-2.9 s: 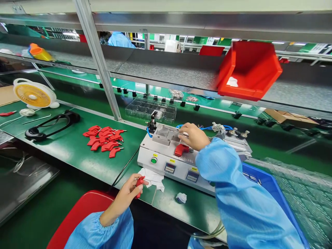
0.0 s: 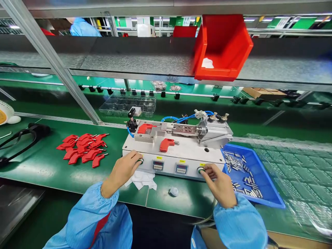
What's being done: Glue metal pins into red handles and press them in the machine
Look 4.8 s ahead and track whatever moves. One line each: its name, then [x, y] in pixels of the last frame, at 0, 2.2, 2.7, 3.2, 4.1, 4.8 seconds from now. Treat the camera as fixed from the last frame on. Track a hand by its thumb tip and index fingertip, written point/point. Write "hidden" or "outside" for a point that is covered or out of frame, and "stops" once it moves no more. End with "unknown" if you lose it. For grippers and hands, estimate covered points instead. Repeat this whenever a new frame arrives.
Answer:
red plastic handle: hidden hidden hidden [248, 235] [151, 201] [152, 201]
small white glue bottle: [173, 192] [173, 192] [173, 192] [173, 192] [181, 201] [179, 199]

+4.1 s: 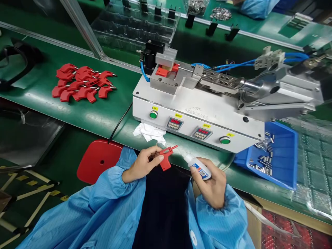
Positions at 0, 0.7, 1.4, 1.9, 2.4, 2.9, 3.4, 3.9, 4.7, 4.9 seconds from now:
red plastic handle: [165, 70] [165, 70] [165, 70] [165, 70] [165, 70] [165, 70] [165, 70] [165, 70] [205, 57] [209, 102]
red plastic handle: [164, 158] [165, 158] [165, 158] [148, 150] [147, 146] [139, 146] [146, 140] [140, 139] [162, 72] [178, 66]
small white glue bottle: [199, 168] [197, 166] [196, 165] [189, 160] [193, 157] stops
small metal pin: hidden hidden hidden hidden hidden [294, 159] [233, 89] [192, 67] hidden hidden
left hand: [164, 155]/[166, 156] [165, 155]/[165, 156] [164, 155]/[165, 156] [151, 147]/[148, 140] [153, 149]/[149, 139] [146, 148]/[141, 137] [151, 141]/[151, 132] [143, 140]/[144, 132] [163, 75]/[165, 64] [172, 66]/[173, 60]
right hand: [191, 164]/[192, 163] [189, 160]/[190, 160] [188, 161]/[188, 160] [183, 164]/[189, 155] [247, 163]/[248, 157] [289, 154]/[282, 153] [238, 87]/[238, 86] [196, 67]/[191, 74] [212, 64]/[207, 63] [219, 99]/[214, 99]

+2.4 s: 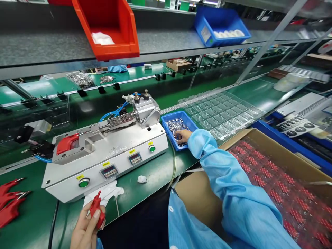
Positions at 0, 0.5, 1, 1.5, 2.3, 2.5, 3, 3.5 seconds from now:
red plastic handle: [66, 143] [66, 143] [66, 143] [66, 143] [81, 118] [113, 135] [122, 137] [122, 137]
red plastic handle: [96, 210] [89, 218] [91, 204] [85, 211] [52, 146] [73, 130] [67, 137] [67, 137]
small metal pin: hidden [179, 126] [109, 124] [86, 122] hidden hidden hidden hidden
left hand: [100, 206]/[98, 199] [94, 213]/[90, 205] [92, 202]/[94, 191] [86, 209]/[88, 198] [54, 148]/[51, 139] [65, 134]/[64, 129] [64, 158]/[68, 155] [81, 178]/[83, 176]
right hand: [179, 141]/[176, 137] [173, 127]/[176, 127] [108, 123]/[111, 121] [88, 122]/[91, 126] [93, 116]/[91, 117] [119, 128]/[119, 129] [146, 136]/[144, 136] [152, 143]/[153, 143]

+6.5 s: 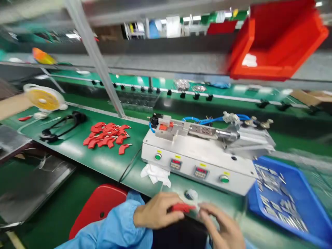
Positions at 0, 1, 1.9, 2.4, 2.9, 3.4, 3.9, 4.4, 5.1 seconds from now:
red plastic handle: [165, 126] [165, 126] [165, 126] [165, 126] [165, 126] [165, 126] [165, 126] [165, 126] [170, 112]
red plastic handle: [182, 208] [162, 195] [161, 194] [156, 198] [156, 197] [143, 190] [150, 183] [146, 185] [158, 178]
small white glue bottle: [191, 195] [187, 202] [185, 201] [197, 199] stops
small metal pin: hidden hidden hidden hidden hidden [266, 184] [191, 132] [178, 123] hidden
left hand: [184, 216]/[182, 210] [167, 194]/[171, 196] [167, 193]/[170, 192] [160, 196]/[157, 187] [160, 196]/[155, 184] [146, 188]/[144, 179] [155, 182]/[155, 175] [149, 182]/[149, 177] [159, 183]/[161, 172]
right hand: [201, 211]/[197, 205] [186, 202]/[186, 201] [188, 201]/[187, 200] [215, 210]/[214, 201] [257, 193]/[254, 191] [260, 184]/[261, 179] [193, 134]/[191, 133] [180, 123]/[180, 126] [176, 110]/[174, 112]

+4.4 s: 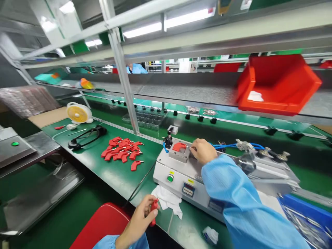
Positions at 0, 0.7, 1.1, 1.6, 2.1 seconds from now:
red plastic handle: [179, 147] [182, 136] [198, 179] [209, 179] [206, 178]
red plastic handle: [154, 210] [166, 204] [162, 179] [183, 146] [178, 148]
left hand: [157, 207]/[157, 201] [167, 210]/[169, 198] [162, 181]/[165, 175] [183, 149]/[180, 148] [169, 168]/[167, 168]
right hand: [191, 146]/[191, 150] [187, 134]/[185, 136] [204, 175]/[202, 179] [215, 180]/[213, 180] [234, 201]/[230, 194]

